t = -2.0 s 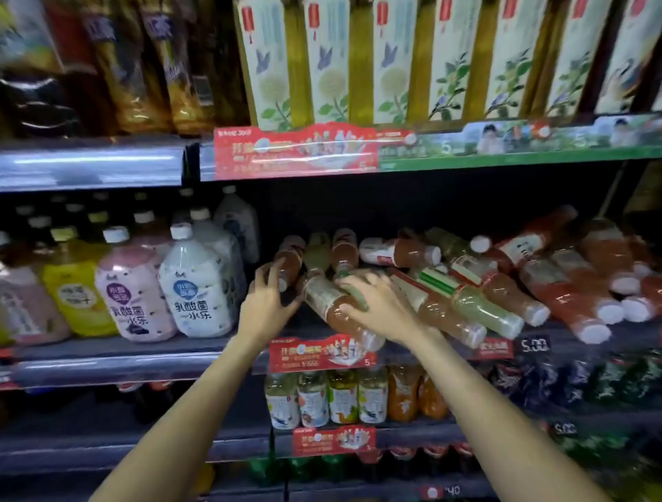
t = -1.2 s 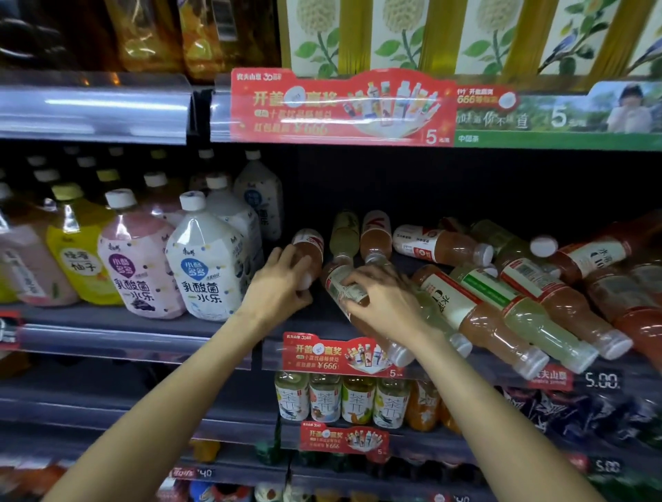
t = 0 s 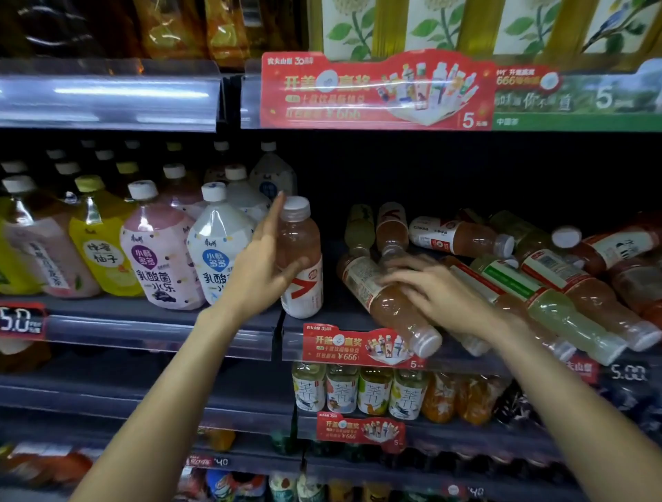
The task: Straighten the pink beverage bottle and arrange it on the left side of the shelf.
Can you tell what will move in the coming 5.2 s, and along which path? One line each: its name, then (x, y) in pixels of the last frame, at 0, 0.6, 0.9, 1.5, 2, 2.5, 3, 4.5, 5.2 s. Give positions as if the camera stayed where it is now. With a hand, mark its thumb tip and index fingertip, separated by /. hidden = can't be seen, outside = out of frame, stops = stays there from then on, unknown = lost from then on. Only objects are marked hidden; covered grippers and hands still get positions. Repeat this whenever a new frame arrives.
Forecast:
pink C100 bottle: (385, 300) (388, 294) (350, 258) (317, 225) (316, 215) stops
green C100 bottle: (359, 228) (359, 228) (359, 228) (359, 230) (358, 231) (350, 251) (353, 251) (363, 224) (363, 224)
green C100 bottle: (440, 311) (422, 305) (422, 305) (422, 305) (422, 305) (422, 305) (422, 305) (420, 302) (405, 268)
left hand: (306, 256)/(279, 188) (320, 262)/(270, 198) (320, 263)/(272, 199) (320, 262)/(272, 194) (317, 262)/(273, 213) (316, 262)/(272, 213) (318, 270)/(273, 214) (352, 293)/(346, 260) (413, 284)/(372, 238)
right hand: (397, 286)/(374, 276) (402, 310)/(413, 274) (340, 217)/(356, 206) (309, 216)/(322, 204) (360, 257)/(357, 235) (357, 302)/(347, 270) (352, 207)/(363, 198) (427, 321)/(444, 285) (426, 281)/(436, 242)

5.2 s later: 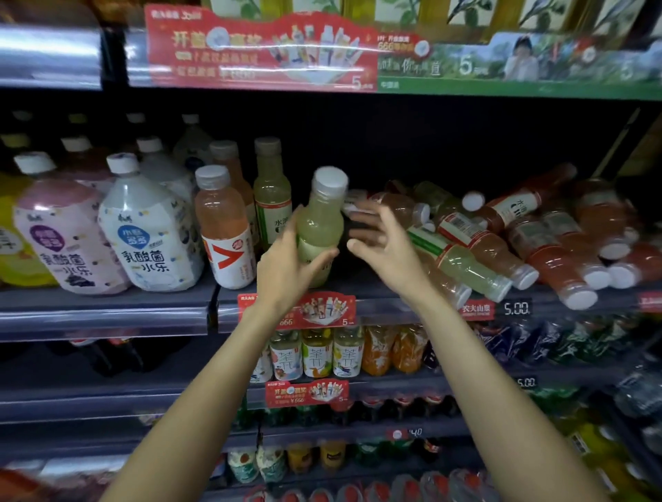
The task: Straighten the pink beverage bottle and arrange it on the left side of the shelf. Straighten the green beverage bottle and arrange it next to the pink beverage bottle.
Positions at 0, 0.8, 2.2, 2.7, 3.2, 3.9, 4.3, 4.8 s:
green C100 bottle: (320, 228) (263, 218) (266, 213) stops
pink bottle with red V label: (355, 202) (355, 202) (328, 229) (330, 209) (313, 193) (308, 184) stops
pink C100 bottle: (440, 279) (440, 279) (440, 279) (440, 279) (440, 279) (398, 263) (406, 256) (331, 219)
left hand: (337, 247)/(298, 207) (240, 246)/(189, 208) (333, 244)/(309, 191) (319, 219)/(305, 189) (244, 238)/(214, 201) (324, 256)/(325, 229) (403, 282)/(408, 226) (338, 226)/(312, 198)
right hand: (346, 242)/(353, 206) (271, 263)/(284, 221) (325, 207)/(337, 179) (324, 239)/(356, 197) (314, 225)/(323, 188) (408, 277)/(424, 242) (414, 269)/(435, 235) (333, 255)/(347, 220)

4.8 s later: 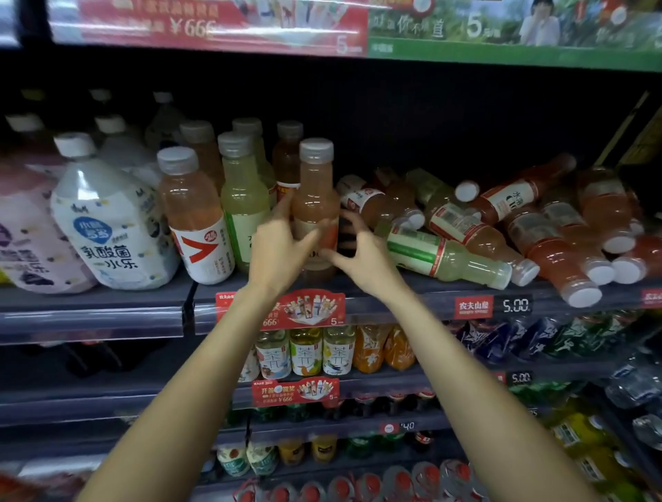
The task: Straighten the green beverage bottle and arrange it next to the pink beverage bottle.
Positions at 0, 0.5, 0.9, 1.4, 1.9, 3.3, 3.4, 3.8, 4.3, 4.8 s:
pink C100 bottle: (316, 210) (288, 194) (309, 181) stops
green C100 bottle: (443, 258) (443, 258) (427, 251) (442, 228) (328, 218) (301, 214) (301, 214) (301, 214) (286, 212) (285, 213)
pink bottle with red V label: (372, 204) (372, 204) (372, 204) (372, 204) (372, 204) (403, 212) (403, 207) (369, 203) (331, 186) (328, 180)
left hand: (324, 217)/(297, 186) (305, 234)/(293, 206) (397, 265)/(406, 217) (407, 253)/(394, 208) (338, 239)/(297, 217) (409, 244)/(392, 180) (416, 238)/(386, 178) (385, 217)/(341, 175) (303, 232)/(255, 199) (320, 257)/(301, 232)
right hand: (319, 250)/(335, 211) (308, 238)/(310, 205) (417, 270)/(428, 220) (464, 247)/(473, 196) (332, 239)/(328, 203) (415, 205)/(423, 180) (406, 196)/(418, 161) (367, 237)/(384, 196) (338, 218)/(352, 180) (406, 225)/(406, 213)

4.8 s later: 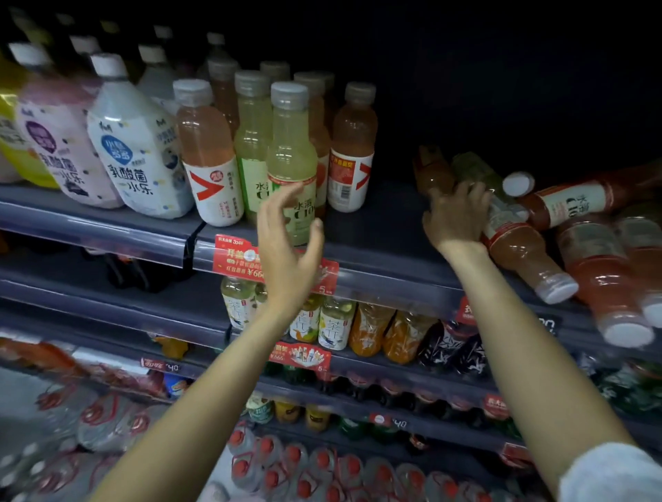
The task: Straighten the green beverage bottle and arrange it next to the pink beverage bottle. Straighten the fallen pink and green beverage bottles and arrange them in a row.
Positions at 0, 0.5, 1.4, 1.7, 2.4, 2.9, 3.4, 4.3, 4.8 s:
pink C100 bottle: (434, 176) (428, 201) (378, 182) (355, 168) stops
pink C100 bottle: (522, 248) (522, 248) (522, 248) (522, 248) (525, 246) (484, 187) (410, 163) (409, 91) (409, 91)
green C100 bottle with lime label: (478, 176) (478, 176) (478, 176) (478, 176) (478, 176) (478, 176) (478, 176) (464, 185) (445, 185)
left hand: (315, 217)/(299, 186) (395, 233)/(415, 179) (391, 191)/(356, 139) (348, 203)/(350, 155) (494, 259)/(529, 221) (497, 197)/(478, 168) (368, 205)/(372, 167) (448, 210)/(455, 190) (455, 229)/(483, 198)
right hand: (433, 210)/(438, 196) (422, 249)/(427, 241) (380, 221)/(398, 182) (361, 208)/(373, 177) (526, 273)/(550, 233) (459, 239)/(507, 174) (396, 206)/(428, 158) (481, 218)/(488, 199) (503, 227)/(496, 207)

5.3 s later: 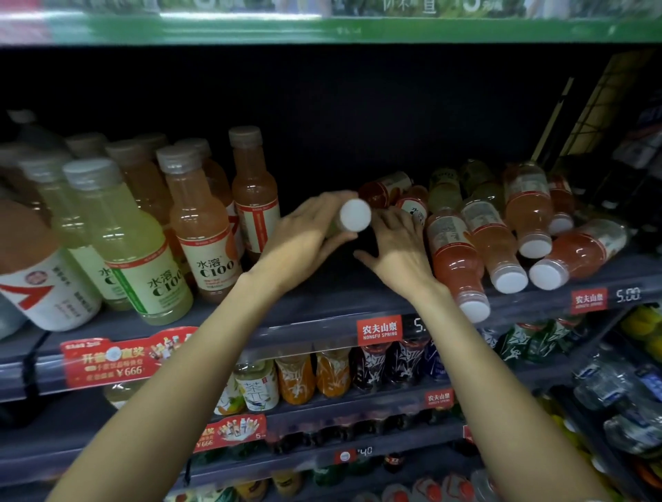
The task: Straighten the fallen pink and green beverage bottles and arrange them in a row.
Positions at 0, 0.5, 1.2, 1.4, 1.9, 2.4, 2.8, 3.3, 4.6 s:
green C100 bottle with lime label: (336, 217) (292, 226) (258, 212) stops
red C100 bottle: (412, 207) (412, 207) (412, 207) (412, 207) (416, 215) (393, 233) (362, 208) (315, 205) (308, 167)
red C100 bottle: (456, 264) (456, 264) (456, 264) (456, 264) (459, 247) (452, 249) (443, 245) (395, 253) (334, 221)
left hand: (354, 230)/(350, 194) (303, 192)/(260, 148) (269, 226)/(257, 191) (346, 225)/(345, 203) (417, 227)/(399, 202) (384, 256)/(384, 207) (373, 229)/(334, 177) (309, 252)/(309, 201) (344, 243)/(321, 185)
right hand: (356, 250)/(366, 210) (288, 256)/(305, 219) (303, 255)/(303, 216) (386, 247)/(389, 223) (450, 246)/(451, 239) (432, 243)/(436, 234) (374, 225)/(380, 207) (304, 211)/(324, 178) (319, 242)/(334, 214)

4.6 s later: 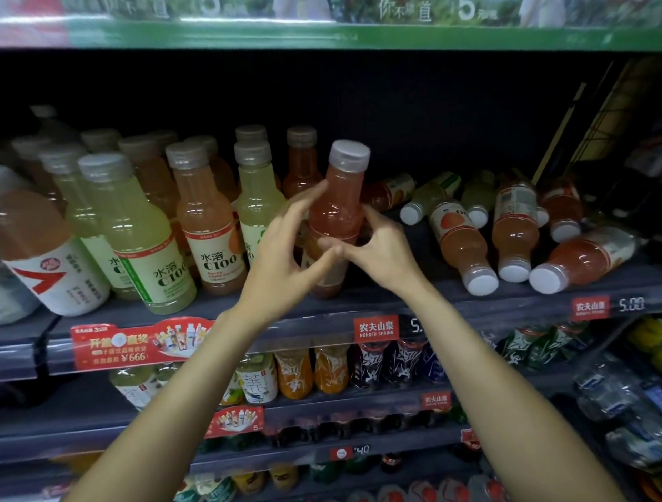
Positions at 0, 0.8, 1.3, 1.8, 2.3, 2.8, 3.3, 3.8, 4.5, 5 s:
red C100 bottle: (334, 219) (298, 225) (300, 223) (300, 226) (302, 227) (308, 225) stops
red C100 bottle: (387, 193) (387, 193) (394, 198) (382, 223) (353, 213) (343, 208) (345, 201) stops
pink C100 bottle: (462, 244) (462, 244) (462, 244) (462, 244) (462, 244) (462, 244) (509, 242) (504, 243) (454, 204) (373, 183)
left hand: (342, 241)/(322, 184) (326, 257)/(278, 196) (321, 256)/(269, 202) (321, 255)/(271, 204) (323, 253)/(271, 205) (327, 248)/(278, 205) (403, 253)/(414, 230) (461, 259)/(479, 236) (424, 201)/(399, 171) (321, 219)/(272, 190)
right hand: (320, 240)/(336, 213) (374, 233)/(367, 215) (367, 215)/(348, 198) (356, 239)/(367, 204) (342, 191)/(354, 161) (330, 228)/(352, 187) (460, 241)/(458, 227) (505, 251)/(500, 247) (404, 236)/(424, 188) (367, 213)/(369, 185)

